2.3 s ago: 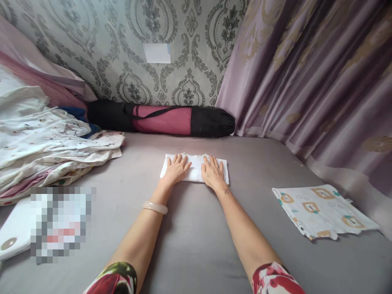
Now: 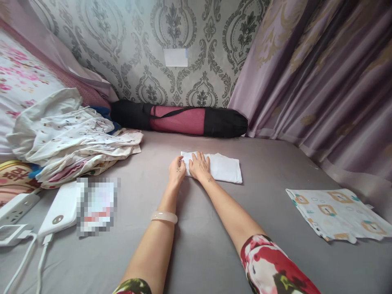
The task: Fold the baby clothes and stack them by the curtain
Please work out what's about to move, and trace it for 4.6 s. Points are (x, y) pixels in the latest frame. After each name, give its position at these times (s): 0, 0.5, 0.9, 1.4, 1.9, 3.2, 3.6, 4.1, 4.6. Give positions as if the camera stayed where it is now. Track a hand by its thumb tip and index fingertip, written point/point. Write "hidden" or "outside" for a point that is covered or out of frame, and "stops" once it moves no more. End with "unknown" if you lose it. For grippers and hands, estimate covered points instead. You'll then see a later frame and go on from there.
left hand: (183, 161)/(185, 157) (179, 159)/(181, 156) (175, 158)/(177, 154) (190, 159)/(191, 154) (196, 162)/(197, 156) (196, 166)/(194, 159) (197, 169)/(195, 161) (199, 163)/(194, 157) (193, 156)/(194, 154)
right hand: (191, 160)/(194, 154) (185, 159)/(187, 153) (177, 165)/(178, 156) (188, 163)/(190, 155) (201, 161)/(201, 154) (220, 160)/(223, 154) (221, 162)/(226, 158) (225, 161)/(226, 158) (232, 162)/(227, 158)

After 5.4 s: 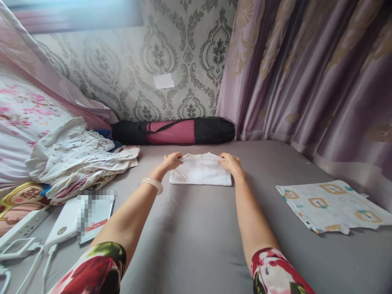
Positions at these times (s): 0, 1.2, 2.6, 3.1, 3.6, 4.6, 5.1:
plain white baby garment: (200, 169) (199, 189) stops
left hand: (182, 162)/(182, 160) (167, 201)/(180, 195) (192, 181)/(187, 175) (186, 181)/(181, 174) (187, 180)/(183, 172) unknown
right hand: (219, 160)/(218, 158) (233, 199)/(223, 199) (207, 181)/(213, 174) (216, 180)/(222, 173) (214, 179)/(217, 170) (207, 184)/(209, 176) (205, 183)/(205, 174)

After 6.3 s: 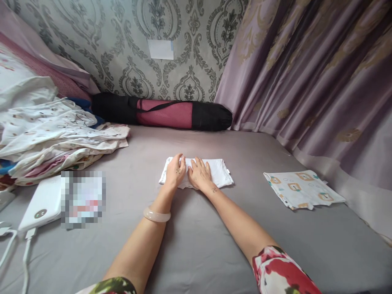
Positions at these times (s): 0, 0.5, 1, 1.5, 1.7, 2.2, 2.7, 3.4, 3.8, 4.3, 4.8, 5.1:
left hand: (183, 158)/(184, 155) (172, 155)/(173, 154) (160, 155)/(160, 155) (155, 155)/(154, 154) (155, 156)/(154, 153) (161, 154)/(161, 153) (165, 154)/(165, 153) (172, 155)/(172, 155) (173, 155)/(173, 155) (175, 155)/(175, 156) (190, 165)/(188, 158) (196, 168)/(195, 160)
right hand: (189, 167)/(191, 160) (182, 168)/(185, 160) (172, 169)/(176, 160) (164, 168)/(169, 159) (164, 169)/(168, 160) (175, 169)/(178, 160) (186, 165)/(188, 158) (196, 162)/(200, 156) (198, 162)/(201, 159) (204, 162)/(210, 159) (208, 161)/(214, 158) (209, 162)/(213, 157)

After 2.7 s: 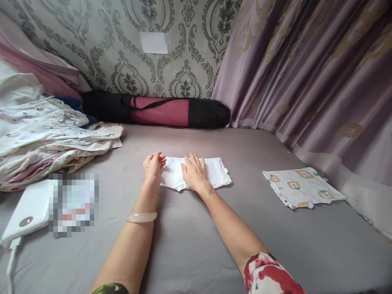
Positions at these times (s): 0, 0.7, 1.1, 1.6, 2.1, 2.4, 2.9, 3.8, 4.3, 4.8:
left hand: (160, 155)/(161, 154) (167, 155)/(167, 155) (169, 155)/(169, 155) (171, 155)/(171, 156) (187, 165)/(185, 158) (193, 169)/(192, 159) (192, 170)/(191, 162) (190, 166)/(189, 159) (184, 165)/(182, 157) (178, 164)/(173, 159)
right hand: (182, 166)/(184, 157) (193, 162)/(197, 155) (195, 162)/(199, 158) (202, 161)/(208, 158) (206, 160)/(212, 157) (206, 161)/(211, 156) (197, 169)/(196, 161) (199, 167)/(199, 159) (204, 165)/(206, 158) (210, 166)/(212, 159)

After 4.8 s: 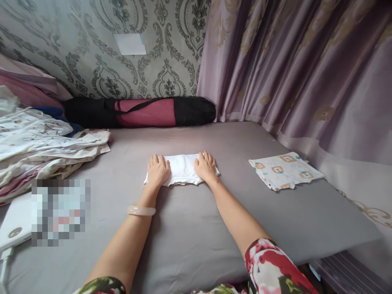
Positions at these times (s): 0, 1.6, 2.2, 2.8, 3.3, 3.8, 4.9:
plain white baby garment: (182, 169) (196, 167) (285, 166) (293, 168) (286, 171) (284, 172) (258, 169)
left hand: (167, 162)/(162, 157) (186, 158)/(180, 159) (264, 162)/(255, 163) (273, 169)/(264, 170) (270, 174)/(263, 175) (269, 173)/(266, 176) unknown
right hand: (198, 160)/(200, 153) (224, 164)/(224, 163) (315, 157)/(315, 152) (322, 154)/(320, 151) (316, 160)/(311, 159) (311, 164)/(312, 162) (285, 154)/(284, 153)

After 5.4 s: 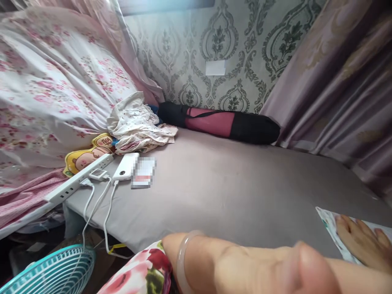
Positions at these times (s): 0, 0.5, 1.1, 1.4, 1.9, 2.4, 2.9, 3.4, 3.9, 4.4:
printed white baby top with ties: (140, 124) (140, 124) (138, 125) (140, 123) (160, 129) (216, 159) (247, 179) (240, 189) (245, 188) (251, 187)

